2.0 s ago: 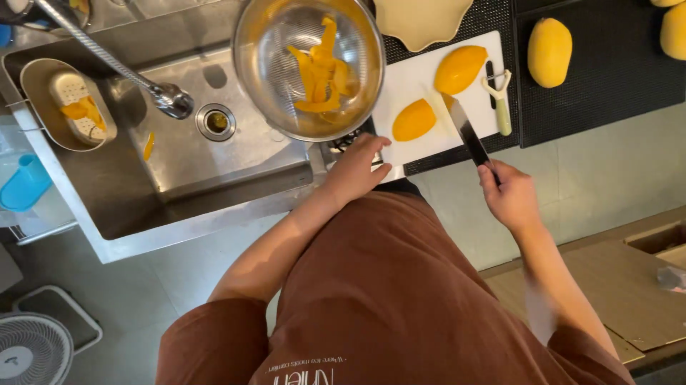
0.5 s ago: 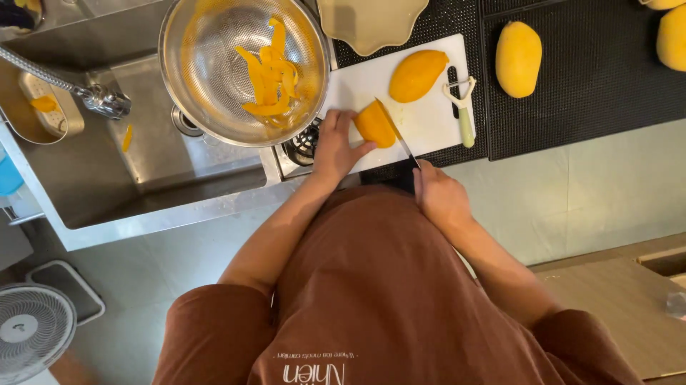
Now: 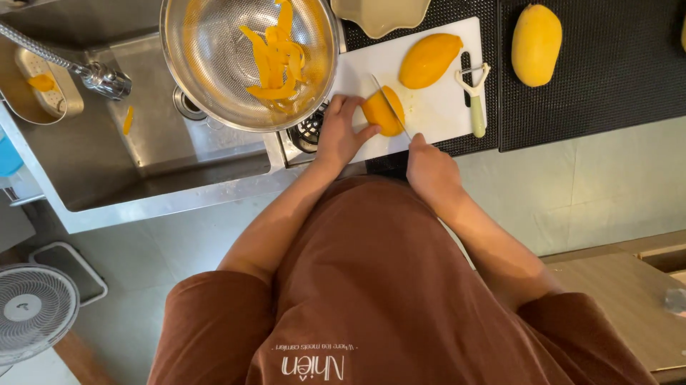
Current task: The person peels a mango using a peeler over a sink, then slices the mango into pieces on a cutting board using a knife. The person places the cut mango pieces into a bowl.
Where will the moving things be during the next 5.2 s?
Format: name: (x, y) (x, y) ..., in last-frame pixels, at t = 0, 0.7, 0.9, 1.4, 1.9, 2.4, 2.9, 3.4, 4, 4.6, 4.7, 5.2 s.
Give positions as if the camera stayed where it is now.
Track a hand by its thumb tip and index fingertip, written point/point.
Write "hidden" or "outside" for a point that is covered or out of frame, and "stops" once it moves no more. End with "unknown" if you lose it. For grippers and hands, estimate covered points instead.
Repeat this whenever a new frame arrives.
cleaver knife with wooden handle: (399, 119) (390, 122) (388, 128) (382, 118) (440, 152) (423, 144) (411, 126) (394, 124) (384, 111) (374, 108) (373, 109) (373, 127)
left hand: (380, 129)/(362, 102) (371, 126)/(356, 105) (371, 125)/(358, 105) (371, 127)/(358, 102) (363, 126)/(394, 107) (383, 127)/(376, 92) (371, 133)/(360, 101) (373, 133)/(363, 96) (368, 136)/(357, 99) (366, 132)/(357, 106) (365, 134)/(355, 107) (363, 134)/(355, 115)
right hand: (415, 154)/(420, 154) (403, 152)/(410, 154) (407, 162)/(409, 159) (396, 147)/(399, 139) (450, 185)/(457, 184) (431, 180)/(434, 175) (419, 164)/(423, 150) (408, 169)/(412, 158) (396, 151)/(400, 140) (389, 151)/(393, 137) (388, 150)/(390, 139) (390, 170)/(390, 153)

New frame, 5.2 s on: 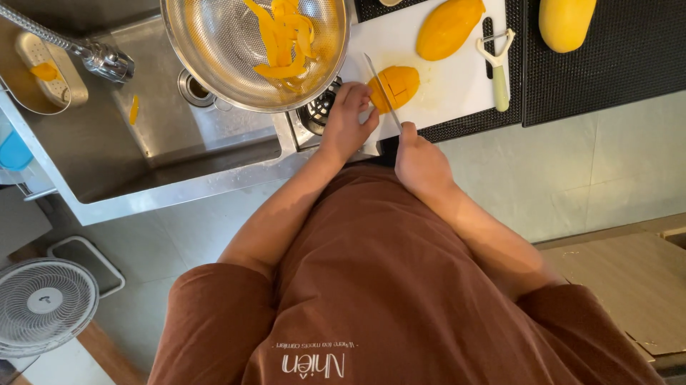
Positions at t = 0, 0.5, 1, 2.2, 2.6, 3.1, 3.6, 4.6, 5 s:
cleaver knife with wooden handle: (389, 104) (379, 94) (419, 97) (410, 117) (419, 101) outside (462, 112) (425, 110) (425, 113)
small peeled mango half: (393, 89) (393, 87) (387, 88) (397, 84) (406, 67) outside outside stops
wedge-shaped mango chunk: hidden hidden hidden (410, 65) (408, 66) (404, 68) (404, 68) (406, 80) (405, 82)
small mango cube: hidden hidden hidden hidden hidden (378, 107) (378, 109) (398, 85) (389, 31)
left hand: (378, 111)/(369, 92) (378, 112)/(370, 92) (378, 114)/(366, 75) (389, 108)/(386, 76) (401, 91)/(397, 58) outside (370, 123)/(375, 100) (390, 86)/(411, 68) (389, 96)/(404, 74)
right hand: (407, 149)/(407, 131) (399, 132)/(399, 111) (435, 133)/(441, 130) (418, 129)/(413, 136) (430, 117)/(427, 124) (461, 2)/(470, 12) (494, 134)/(486, 143) (435, 127)/(441, 139) (438, 131)/(448, 144)

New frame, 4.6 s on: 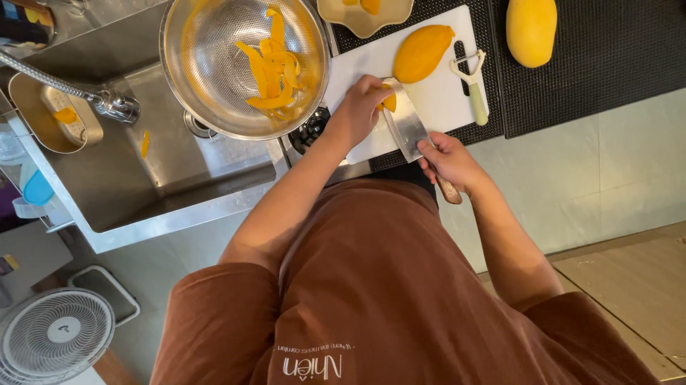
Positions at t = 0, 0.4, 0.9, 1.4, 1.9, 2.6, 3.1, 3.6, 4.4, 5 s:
cleaver knife with wooden handle: (407, 128) (407, 130) (415, 29) (497, 99) (487, 128) (460, 96) (369, 176) (360, 179) (341, 167) (362, 158)
large peeled mango piece with pit: (422, 53) (422, 53) (422, 53) (432, 46) (435, 51) (342, 113) (334, 114) (338, 117) (339, 110) (326, 108)
wedge-shaped mango chunk: (388, 102) (386, 104) outside outside stops
small mango cube: (379, 107) (365, 59) outside hidden hidden hidden hidden hidden hidden hidden
left hand: (374, 108)/(392, 90) (373, 117)/(385, 96) (348, 29)/outside (435, 76)/(423, 24) (432, 80)/(421, 42) (334, 84)/(370, 75) (320, 74)/(346, 58) (325, 73)/(356, 69) (333, 71)/(358, 67) (319, 70)/(345, 63)
right hand: (419, 143)/(425, 154) (420, 147)/(431, 158) (435, 54)/(430, 58) (504, 127)/(504, 147) (495, 152)/(494, 168) (482, 131)/(456, 146) (410, 203)/(402, 180) (399, 203)/(393, 182) (380, 192)/(375, 166) (396, 182)/(396, 157)

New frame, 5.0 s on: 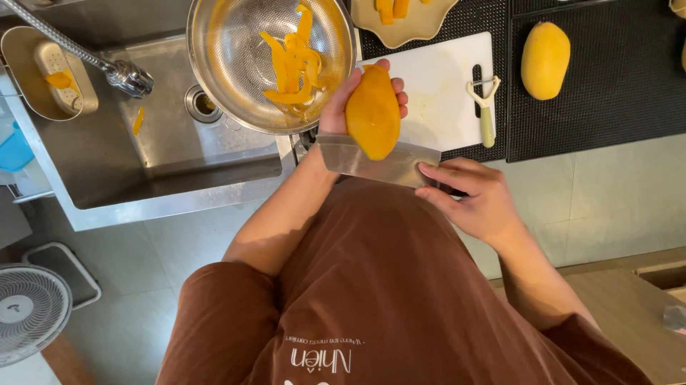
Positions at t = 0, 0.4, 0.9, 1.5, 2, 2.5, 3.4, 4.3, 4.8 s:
cleaver knife with wooden handle: (388, 164) (395, 157) (367, 143) (389, 145) (369, 135) (392, 136) (397, 111) (379, 136) (385, 129)
large peeled mango piece with pit: (373, 111) (376, 111) (380, 114) (377, 116) (380, 118) (371, 118) (400, 106) (385, 126) (373, 123)
left hand: (360, 71)/(385, 68) (361, 71)/(388, 68) (365, 75)/(396, 72) (365, 75)/(393, 73) (373, 77)/(399, 72) (361, 77)/(386, 65) (351, 135)/(385, 110) (369, 84)/(394, 79) (361, 81)/(380, 66)
right hand: (418, 191)/(422, 167) (421, 185)/(428, 162) (394, 171)/(400, 150) (413, 173)/(422, 151) (397, 165)/(405, 141) (415, 165)/(426, 141) (418, 148)/(432, 124) (416, 158)/(423, 139) (416, 154)/(422, 132)

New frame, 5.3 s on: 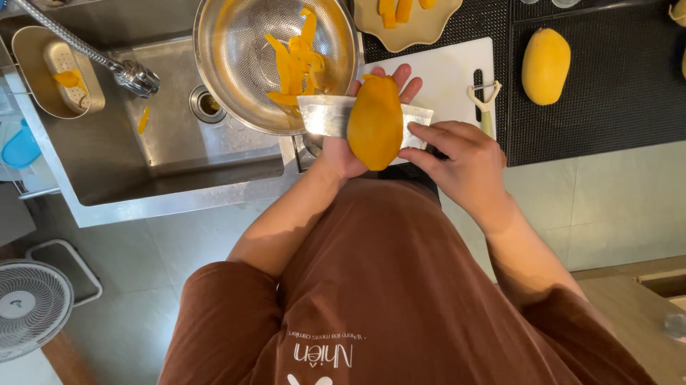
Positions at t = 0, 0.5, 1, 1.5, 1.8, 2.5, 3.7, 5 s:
cleaver knife with wooden handle: (375, 121) (387, 120) (388, 118) (393, 111) (389, 117) (452, 112) (431, 152) (473, 167)
large peeled mango piece with pit: (375, 122) (371, 121) (374, 126) (385, 123) (380, 127) (423, 114) (437, 81) (437, 81)
peeled mango cheek slice: hidden hidden hidden hidden hidden (381, 111) (388, 126) (377, 128)
left hand: (359, 81)/(379, 75) (349, 86)/(370, 75) (363, 90)/(389, 79) (347, 126)/(368, 121) (384, 125)/(397, 108) (394, 113)/(390, 102) (382, 148)/(382, 110) (422, 137)/(432, 123)
right hand: (402, 151)/(413, 129) (412, 151)/(424, 128) (411, 150)/(423, 125) (415, 144)/(427, 121) (412, 146)/(421, 127) (450, 140)/(465, 126) (445, 188)/(454, 164) (488, 194)/(484, 203)

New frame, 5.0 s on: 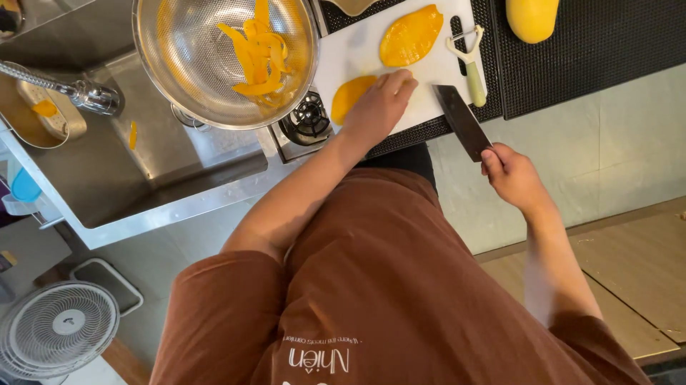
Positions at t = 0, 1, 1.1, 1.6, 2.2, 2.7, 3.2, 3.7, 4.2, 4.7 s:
cleaver knife with wooden handle: (465, 125) (475, 117) (471, 117) (461, 110) (433, 108) (400, 107) (383, 85) (378, 96) (381, 118) (366, 101)
peeled mango cheek slice: (352, 98) (352, 98) (352, 98) (352, 98) (362, 98) (379, 98) stops
small mango tip scrap: hidden (337, 70) (270, 79) hidden hidden hidden hidden hidden hidden hidden
left hand: (404, 103)/(412, 86) (337, 78)/(346, 61) (277, 81)/(281, 67) outside (363, 130)/(352, 90) (375, 119)/(361, 88) (374, 122)/(360, 90) (367, 125)/(358, 99) (361, 128)/(359, 108) (360, 127)/(359, 112)
right hand: (485, 153)/(483, 163) (492, 148)/(494, 169) (489, 148)/(492, 169) (486, 139)/(491, 159) (453, 141)/(454, 139) (416, 143)/(421, 134) (400, 119)/(405, 113) (402, 136)/(404, 129) (404, 153)/(409, 149) (389, 138)/(390, 128)

